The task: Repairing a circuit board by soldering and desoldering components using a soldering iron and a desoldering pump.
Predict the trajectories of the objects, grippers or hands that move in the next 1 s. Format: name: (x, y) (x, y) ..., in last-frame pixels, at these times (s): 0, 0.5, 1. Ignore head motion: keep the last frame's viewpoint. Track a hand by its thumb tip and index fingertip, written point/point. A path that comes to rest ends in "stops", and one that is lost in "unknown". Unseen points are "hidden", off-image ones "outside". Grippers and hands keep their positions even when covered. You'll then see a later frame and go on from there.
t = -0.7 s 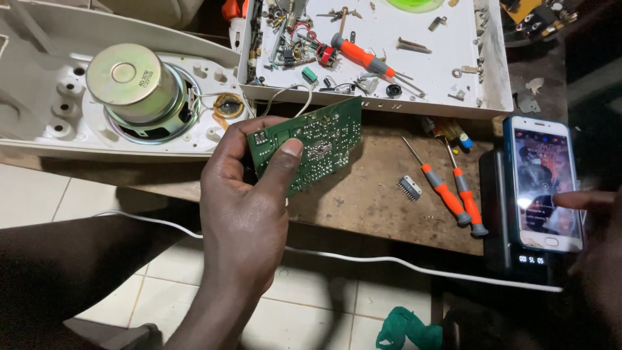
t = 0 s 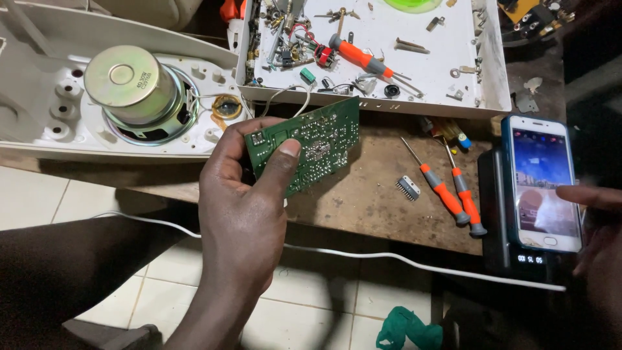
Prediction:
left hand: (290, 144)/(285, 129) (293, 144)/(289, 117) (296, 143)/(292, 117)
right hand: (597, 200)/(567, 192) (577, 270)/(578, 196) (560, 244)/(568, 196)

